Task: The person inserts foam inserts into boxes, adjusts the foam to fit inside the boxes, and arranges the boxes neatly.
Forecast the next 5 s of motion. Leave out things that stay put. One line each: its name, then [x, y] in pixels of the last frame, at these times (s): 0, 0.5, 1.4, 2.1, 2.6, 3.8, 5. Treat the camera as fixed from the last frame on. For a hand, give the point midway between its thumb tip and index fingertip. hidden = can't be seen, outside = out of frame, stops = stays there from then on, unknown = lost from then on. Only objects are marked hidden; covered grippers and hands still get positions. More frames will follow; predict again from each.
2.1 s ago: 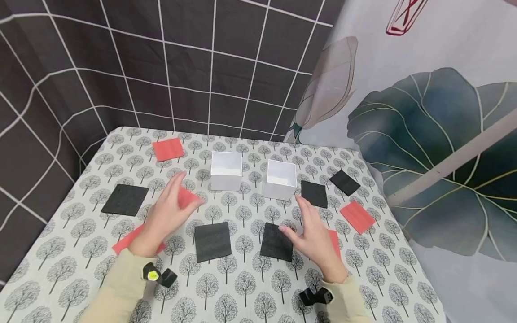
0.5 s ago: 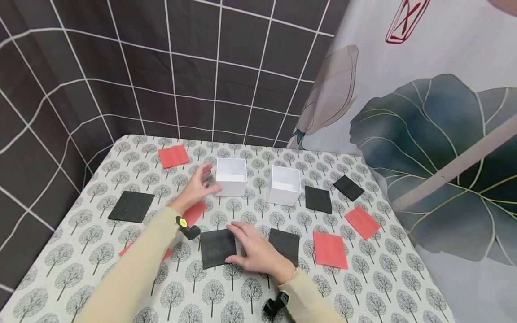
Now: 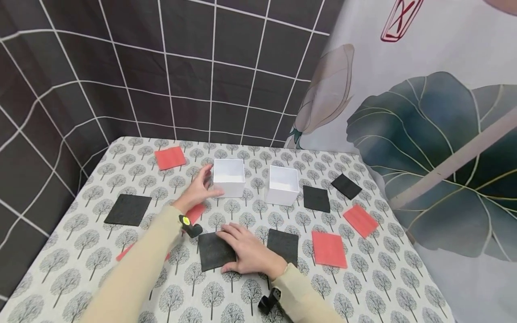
black foam square: [217, 250] [217, 251] [219, 251] [221, 243] [230, 224] [234, 181] [228, 170]
right hand: [220, 254] [221, 255] [223, 255] [226, 246] [236, 227] [239, 186] [232, 173]

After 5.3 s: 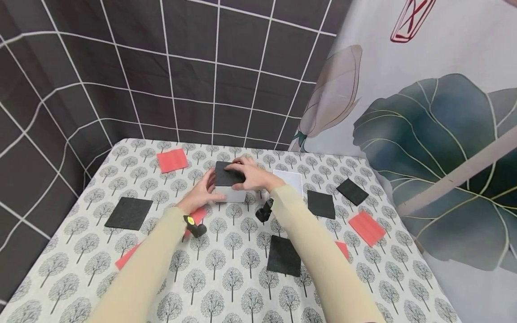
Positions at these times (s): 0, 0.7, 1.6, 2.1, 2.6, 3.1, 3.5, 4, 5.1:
right hand: [232, 178] [216, 173] [222, 175] [229, 172] [236, 176] [241, 172] [241, 178] [247, 190] [264, 216]

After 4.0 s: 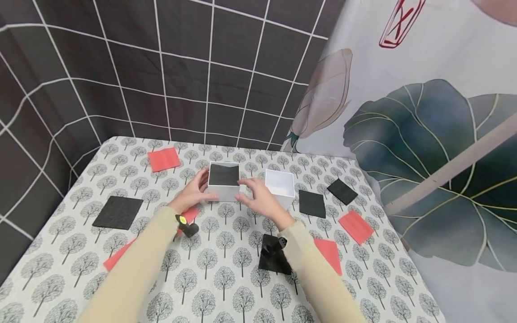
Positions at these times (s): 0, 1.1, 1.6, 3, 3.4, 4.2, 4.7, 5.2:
black foam square: [273, 255] [273, 255] [273, 255] [273, 252] [270, 247] [264, 237] [260, 229] [255, 219]
right hand: [240, 189] [257, 215] [266, 233] [275, 253] [273, 248] [266, 239] [262, 229] [256, 219]

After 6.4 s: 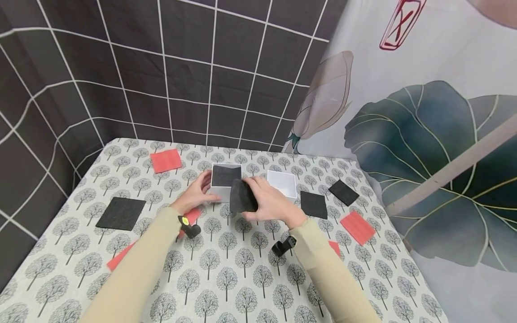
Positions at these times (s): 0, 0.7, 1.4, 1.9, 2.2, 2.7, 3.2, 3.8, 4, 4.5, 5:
black foam square: [243, 197] [237, 186] [230, 176] stops
right hand: [245, 197] [239, 187] [232, 176] [229, 173] [228, 172] [224, 172] [222, 174] [221, 176] [222, 176] [234, 176] [235, 176]

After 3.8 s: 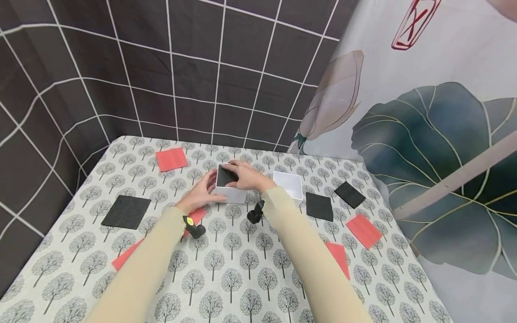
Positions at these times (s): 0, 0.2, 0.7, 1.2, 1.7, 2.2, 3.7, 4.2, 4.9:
right hand: [226, 176] [227, 176] [240, 176] [240, 176] [248, 175] [254, 179] [268, 211] [282, 217] [305, 217]

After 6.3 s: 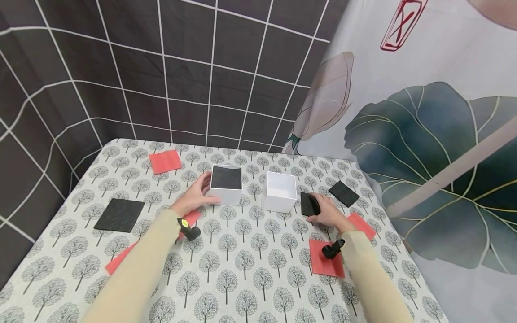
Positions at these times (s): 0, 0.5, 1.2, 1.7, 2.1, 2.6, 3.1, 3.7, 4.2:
black foam square: [310, 205] [311, 204] [310, 207] [309, 205] [308, 206] [305, 210] [304, 216] [300, 223] [291, 225]
right hand: [313, 206] [313, 205] [312, 206] [311, 203] [309, 205] [307, 208] [306, 214] [300, 223] [290, 225]

